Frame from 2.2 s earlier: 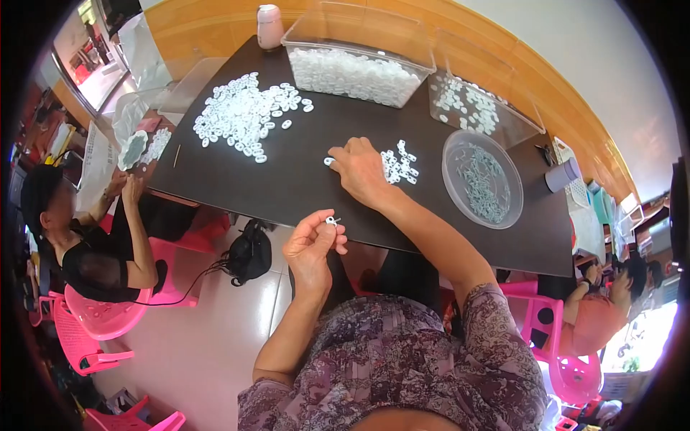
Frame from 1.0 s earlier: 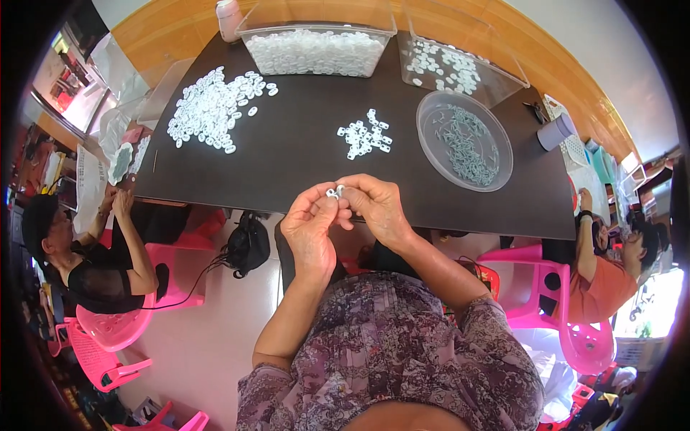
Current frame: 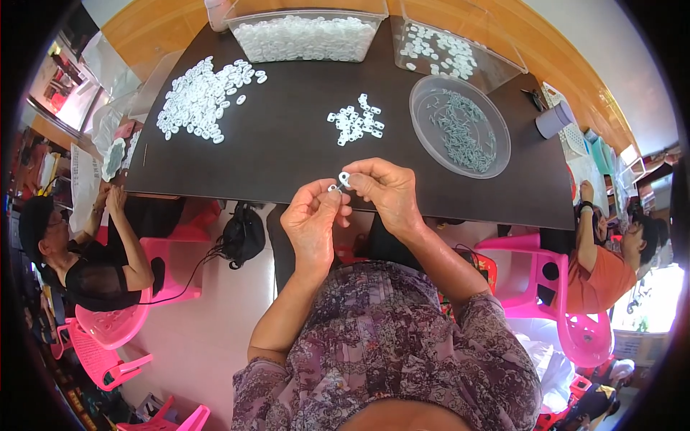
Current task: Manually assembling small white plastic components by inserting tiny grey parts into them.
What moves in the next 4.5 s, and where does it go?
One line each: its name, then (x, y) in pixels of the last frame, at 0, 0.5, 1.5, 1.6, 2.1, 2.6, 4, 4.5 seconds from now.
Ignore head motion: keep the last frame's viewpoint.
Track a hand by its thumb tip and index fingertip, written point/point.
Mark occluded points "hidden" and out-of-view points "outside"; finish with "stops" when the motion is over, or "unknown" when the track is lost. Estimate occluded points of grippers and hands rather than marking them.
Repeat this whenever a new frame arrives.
small white plastic insert with grey pin: (333, 189) (333, 189) (344, 193) (344, 193) (344, 195) (340, 198) (334, 207) (334, 202)
white oval plastic shell: (344, 179) (338, 183) (344, 188) (344, 188) (343, 190) (339, 193) (334, 205) (334, 202)
left hand: (334, 190)/(334, 181) (336, 189)/(336, 179) (333, 188)/(338, 178) (333, 188)/(337, 178) (335, 192)/(336, 178) (332, 197)/(331, 183) (322, 209)/(327, 197) (325, 206)/(330, 194)
right hand: (353, 177)/(347, 171) (349, 184)/(343, 177) (350, 196)/(346, 176) (349, 196)/(345, 176) (347, 202)/(347, 183) (342, 206)/(343, 185) (332, 210)/(339, 196) (336, 202)/(340, 193)

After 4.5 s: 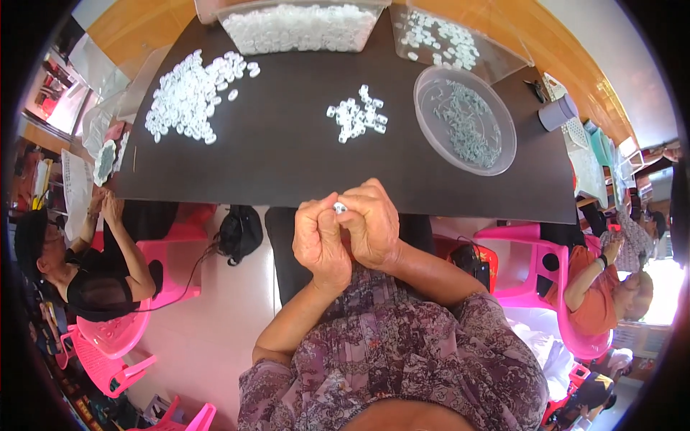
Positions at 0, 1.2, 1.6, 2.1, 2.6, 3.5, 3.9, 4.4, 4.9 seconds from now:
small white plastic insert: hidden hidden hidden hidden hidden hidden hidden (344, 141) (338, 158)
white oval plastic shell: hidden hidden hidden hidden hidden (270, 129) (269, 139) (268, 151) (268, 151)
handful of white oval plastic shells: hidden hidden hidden hidden (204, 113) (289, 123) stops
left hand: (330, 212)/(334, 199) (379, 153)/(378, 114) (384, 155)/(380, 125) (327, 120)/(319, 99) (235, 134)/(217, 114) (273, 148)/(275, 128) unknown
right hand: (341, 208)/(345, 199) (477, 12)/(476, 8) (457, 13)/(457, 11) (481, 80)/(479, 72) (475, 135)/(473, 128) (355, 134)/(354, 130) (346, 136)/(350, 135) (350, 141)/(357, 139) (346, 161)/(346, 158)

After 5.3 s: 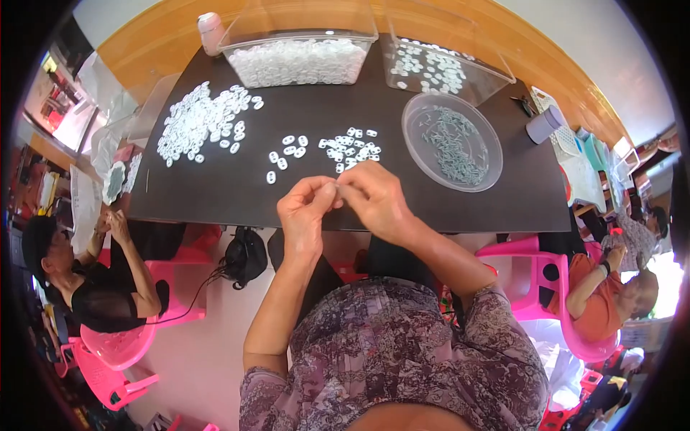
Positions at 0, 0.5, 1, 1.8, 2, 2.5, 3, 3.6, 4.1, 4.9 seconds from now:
small white plastic insert: (336, 184) (326, 191) (344, 207) (346, 210) (346, 208) (342, 212) (337, 220) (333, 220) (330, 225) (324, 222)
tiny grey pin: hidden hidden hidden hidden (424, 136) (350, 211) (343, 222) (340, 221) (336, 225) (330, 223)
left hand: (334, 187)/(334, 182) (326, 193)/(324, 181) (341, 204)/(341, 203) (343, 207)/(343, 206) (342, 204)/(342, 203) (341, 210)/(343, 208) (338, 220)/(341, 218) (334, 222)/(336, 220) (329, 226)/(330, 224) (322, 224)/(326, 222)
right hand: (345, 186)/(344, 182) (341, 203)/(338, 193) (436, 123)/(433, 121) (427, 127)/(430, 126) (430, 139)/(432, 135) (354, 210)/(354, 203) (350, 222)/(347, 215) (344, 221)/(345, 209) (340, 224)/(339, 213) (335, 219)/(334, 216)

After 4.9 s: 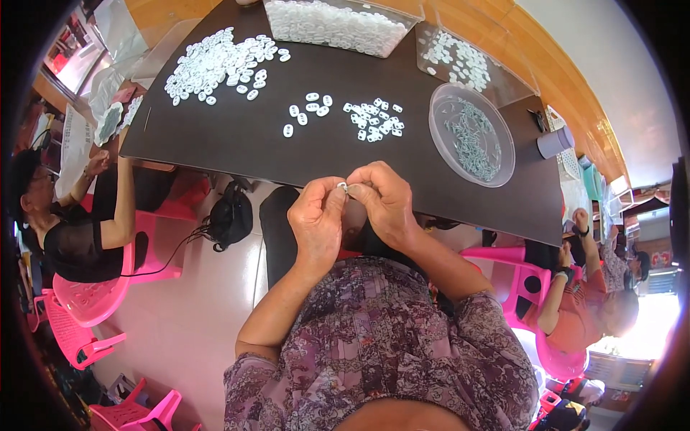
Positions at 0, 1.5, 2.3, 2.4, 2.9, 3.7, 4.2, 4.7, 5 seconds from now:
small white plastic insert: (342, 186) (282, 175) (304, 176) (311, 176) (323, 180) (320, 180) (319, 182) stops
white oval plastic shell: (288, 130) (286, 132) (323, 160) (325, 161) (330, 167) (323, 171) (324, 174) (321, 180) (323, 180)
tiny grey pin: (347, 189) (289, 171) (310, 172) (316, 171) (327, 175) hidden hidden hidden hidden
left hand: (340, 188)/(343, 186) (279, 175)/(282, 170) (299, 173)/(304, 170) (306, 174)/(309, 169) (319, 178)/(319, 172) (317, 180)/(318, 175) (319, 183)/(319, 173) (318, 184)/(315, 168) (312, 182)/(314, 169)
right hand: (353, 186)/(353, 182) (305, 133)/(288, 125) (327, 157)/(325, 153) (331, 159)/(328, 154) (337, 163)/(334, 160) (330, 166)/(327, 162) (334, 172)/(328, 166) (334, 180)/(326, 172) (331, 193)/(325, 170)

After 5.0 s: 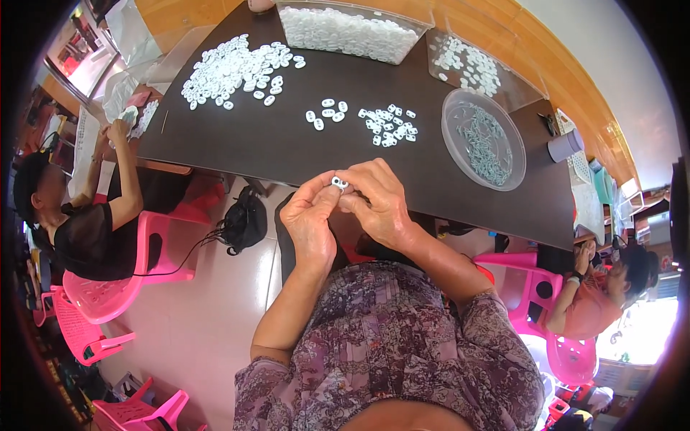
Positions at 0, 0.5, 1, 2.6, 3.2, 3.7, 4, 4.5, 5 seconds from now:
small white plastic insert: (340, 187) (341, 193) (342, 196) (340, 203) (340, 197) hidden hidden hidden hidden
white oval plastic shell: (340, 183) (341, 188) (342, 191) (340, 201) (340, 197) hidden hidden hidden hidden
left hand: (329, 185)/(331, 173) (332, 189)/(333, 179) (335, 193)/(335, 177) (328, 206)/(330, 191) (328, 201)/(333, 189) (299, 147)/(298, 137) (312, 126)/(314, 117) (372, 145)/(375, 137) (364, 149)/(360, 141)
right hand: (347, 196)/(342, 174) (348, 201)/(345, 182) (345, 204)/(346, 184) (335, 210)/(345, 192) (339, 200)/(346, 190) (483, 66)/(483, 58) (489, 45)/(491, 38) (401, 128)/(399, 122) (402, 147)/(400, 143)

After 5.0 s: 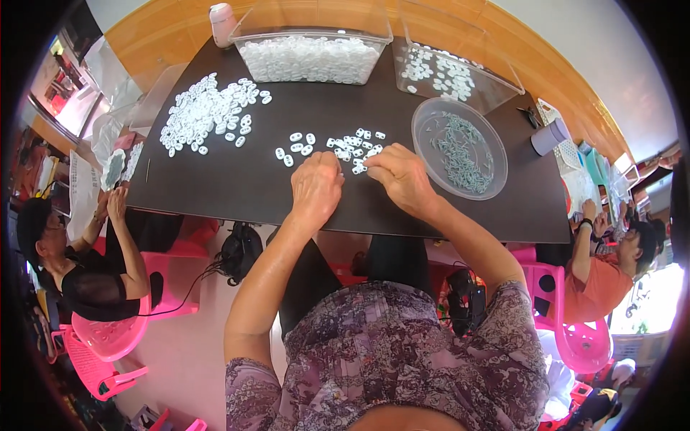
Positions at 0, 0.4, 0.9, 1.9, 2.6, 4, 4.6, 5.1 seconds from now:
small white plastic insert: hidden (336, 190) (329, 196) (335, 208) (356, 204) (361, 210) (360, 210) (355, 212)
left hand: (338, 177)/(333, 170) (333, 182)/(330, 179) (327, 196)/(325, 189) (331, 210)/(332, 199) (349, 193)/(351, 198) (358, 203)/(357, 204) (355, 202)/(357, 204) (355, 211)/(355, 206)
right hand: (374, 171)/(372, 167) (345, 196)/(345, 187) (333, 201)/(335, 200) (345, 210)/(346, 211) (440, 150)/(440, 146) (436, 146)/(432, 141) (436, 162)/(437, 161) (381, 210)/(380, 203)

